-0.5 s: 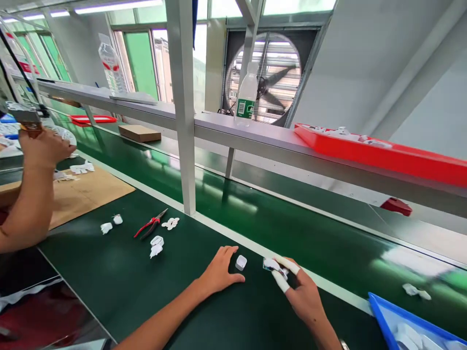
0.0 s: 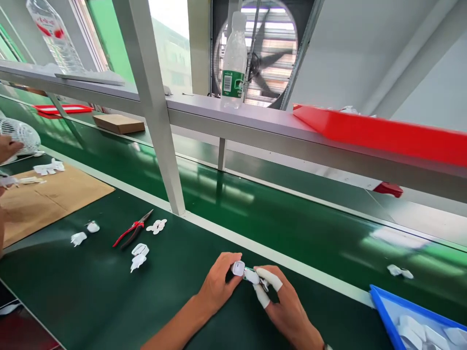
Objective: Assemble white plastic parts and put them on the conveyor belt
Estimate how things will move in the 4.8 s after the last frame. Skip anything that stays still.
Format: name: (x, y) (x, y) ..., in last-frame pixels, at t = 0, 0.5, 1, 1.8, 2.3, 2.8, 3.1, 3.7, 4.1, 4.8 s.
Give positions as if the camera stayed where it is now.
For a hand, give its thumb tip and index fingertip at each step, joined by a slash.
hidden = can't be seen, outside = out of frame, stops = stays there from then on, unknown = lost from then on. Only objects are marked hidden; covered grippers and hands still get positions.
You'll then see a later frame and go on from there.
white plastic charger shell: (238, 268) (240, 271) (242, 274) (241, 273) (239, 272) (241, 277) (240, 275) (238, 276) stops
left hand: (239, 271)/(242, 257) (240, 275)/(245, 263) (242, 277)/(247, 266) (242, 276)/(247, 264) (239, 274)/(244, 264) (242, 281)/(247, 268) (243, 279)/(245, 265) (241, 281)/(247, 269) stops
right hand: (262, 283)/(255, 270) (261, 291)/(249, 283) (264, 292)/(251, 288) (263, 292)/(249, 282) (261, 292)/(250, 279) (260, 291)/(248, 284) (255, 289)/(247, 272) (254, 288)/(244, 278) (255, 290)/(242, 279) (252, 287)/(244, 273)

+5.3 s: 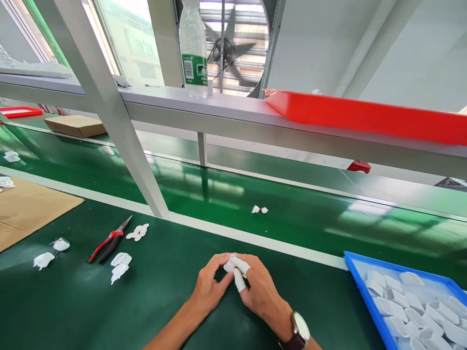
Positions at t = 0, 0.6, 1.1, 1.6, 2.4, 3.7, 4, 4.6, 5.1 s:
white plastic charger shell: (228, 265) (254, 313) (239, 211) (141, 188) stops
white plug insert with wired circuit board: hidden (270, 329) (245, 206) (184, 198) stops
white plug insert with wired circuit board: (260, 209) (260, 209) (260, 209) (264, 217) (253, 280) (253, 280) (253, 280) (253, 280) (248, 269)
white plastic charger shell: hidden hidden hidden hidden hidden (370, 278) (319, 265) (228, 256) (226, 256)
left hand: (232, 271)/(233, 259) (233, 253)/(238, 240) (218, 210)/(221, 199) (247, 211)/(249, 210) (257, 257)/(258, 249) unknown
right hand: (242, 273)/(232, 259) (261, 270)/(260, 253) (274, 280)/(267, 269) (270, 278)/(266, 265) (363, 289)/(353, 281) (375, 284)/(361, 273) (322, 267)/(320, 248) (261, 284)/(247, 265) (254, 278)/(252, 260)

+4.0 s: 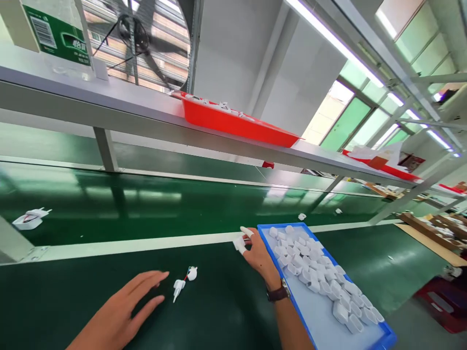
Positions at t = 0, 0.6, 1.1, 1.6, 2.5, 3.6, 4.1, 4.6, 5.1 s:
white plug insert with wired circuit board: (185, 281) (185, 281) (178, 274) (176, 282) (183, 283) (177, 303) (184, 295) (184, 299) (181, 299)
white plastic charger shell: (239, 242) (151, 272) (149, 273) (149, 273) (160, 281) (165, 302) (173, 291) (171, 296) (170, 296)
right hand: (241, 243)/(239, 228) (193, 282)/(176, 271) (182, 280)/(181, 263) (179, 291)/(174, 274) (193, 284)/(185, 271) (182, 302)/(168, 293) (183, 295)/(173, 281) stops

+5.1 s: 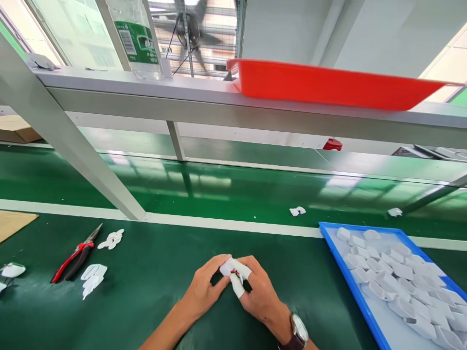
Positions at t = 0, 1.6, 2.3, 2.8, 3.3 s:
white plug insert with wired circuit board: (236, 273) (194, 194) stops
white plastic charger shell: (227, 267) (188, 198) stops
white plug insert with wired circuit board: (297, 211) (297, 211) (240, 210) (194, 266) (222, 298)
white plastic charger shell: hidden (342, 231) (226, 262) (217, 270) hidden
left hand: (227, 275)/(231, 258) (212, 255)/(214, 242) (230, 273)/(230, 246) (215, 259)/(217, 248) (230, 277)/(233, 257)
right hand: (238, 276)/(230, 263) (335, 231)/(339, 224) (252, 215)/(241, 204) (224, 251)/(227, 241) (242, 269)/(235, 260)

